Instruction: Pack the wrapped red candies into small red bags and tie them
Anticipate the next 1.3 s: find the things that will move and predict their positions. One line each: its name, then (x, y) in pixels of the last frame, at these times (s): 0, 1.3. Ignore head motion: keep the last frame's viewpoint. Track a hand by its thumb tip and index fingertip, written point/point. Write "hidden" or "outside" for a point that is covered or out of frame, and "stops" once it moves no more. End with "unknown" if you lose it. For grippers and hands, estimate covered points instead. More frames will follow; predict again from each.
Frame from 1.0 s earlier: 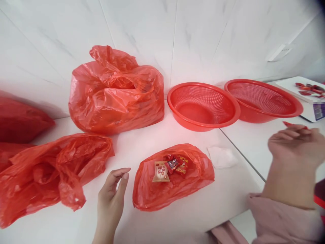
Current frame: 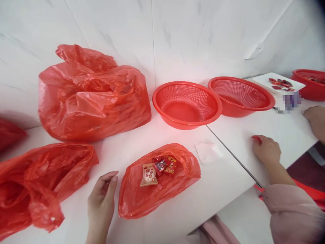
small red plastic bag with candies: (158, 181) (143, 193)
left hand: (117, 175)/(117, 174) (97, 194)/(87, 182)
right hand: (256, 140)/(254, 138) (198, 147)/(193, 146)

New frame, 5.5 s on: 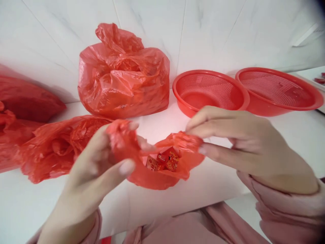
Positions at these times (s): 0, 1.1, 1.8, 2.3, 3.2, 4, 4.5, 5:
small red plastic bag with candies: (160, 163) (158, 157) (161, 157) (165, 160) (165, 176) (160, 168) (162, 160) (164, 160)
red plastic colander basket: (277, 91) (277, 91) (277, 91) (277, 91) (277, 91) (277, 91) (277, 91) (285, 90)
right hand: (198, 147)/(189, 148) (167, 124)/(154, 121) (193, 138)/(189, 142) (172, 141)/(171, 142) (170, 156)/(168, 158) (183, 149)/(186, 154) (210, 130)/(212, 134) (277, 109)/(284, 108)

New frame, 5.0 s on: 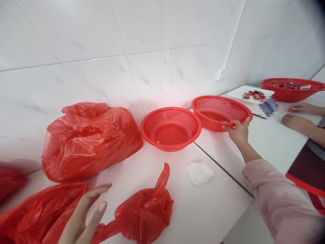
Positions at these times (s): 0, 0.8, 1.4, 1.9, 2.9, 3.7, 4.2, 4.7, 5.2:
small red plastic bag with candies: (145, 213) (145, 213) (145, 213) (145, 213) outside (144, 217) (139, 216) (141, 228) (139, 236)
red plastic colander basket: (171, 128) (183, 111) (223, 120) stops
red plastic colander basket: (221, 113) (253, 131) (181, 135) stops
right hand: (224, 127)/(229, 125) (291, 174)/(293, 171) (203, 155)/(202, 152) (177, 183)/(175, 178) (125, 203)/(130, 207) (145, 216)/(155, 216) (140, 199)/(131, 199) (132, 208)/(129, 208) (133, 219)/(131, 220)

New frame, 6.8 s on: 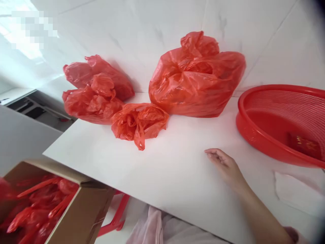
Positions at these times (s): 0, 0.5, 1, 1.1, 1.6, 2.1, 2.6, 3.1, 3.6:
small red plastic bag: hidden hidden (138, 136) (138, 136) (123, 102) (212, 150) (258, 167) (236, 177) (239, 155)
right hand: (208, 154)/(206, 153) (208, 154)/(205, 154) (208, 154)/(205, 154) (208, 153)/(205, 154) (208, 153)/(205, 154) (206, 160)/(203, 150) outside/(312, 149) (286, 162)/(276, 164) (260, 164)/(251, 156)

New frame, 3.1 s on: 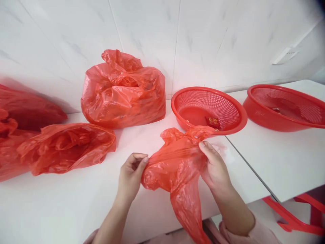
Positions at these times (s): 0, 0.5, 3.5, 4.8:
small red plastic bag: (179, 169) (177, 149) (169, 164) (174, 171)
left hand: (150, 157)/(148, 160) (168, 180)/(169, 166) (157, 167)/(164, 166) (147, 154)/(144, 148)
right hand: (199, 144)/(196, 147) (186, 153)/(182, 148) (177, 156)/(169, 153) (210, 123)/(209, 114)

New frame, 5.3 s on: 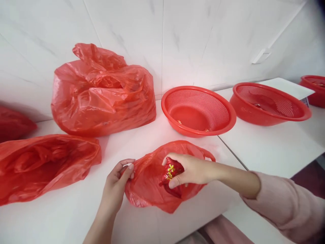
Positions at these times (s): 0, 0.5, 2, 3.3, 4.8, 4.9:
small red plastic bag: (160, 178) (158, 174) (159, 175) (165, 165) (163, 173) (163, 173)
dark red candy packet with gold print: (172, 174) (168, 160) hidden hidden hidden hidden
small red wrapped candy: hidden hidden (159, 155) (149, 178) (153, 174) (154, 174)
left hand: (135, 163)/(135, 162) (135, 165)/(135, 164) (131, 166)/(133, 165) (148, 177)/(151, 179) (139, 171)/(146, 179) (145, 175)/(146, 180)
right hand: (171, 185)/(168, 167) (170, 160)/(170, 149) (162, 153)/(157, 152) (149, 181)/(146, 174) (161, 167)/(156, 173) (162, 166)/(158, 172)

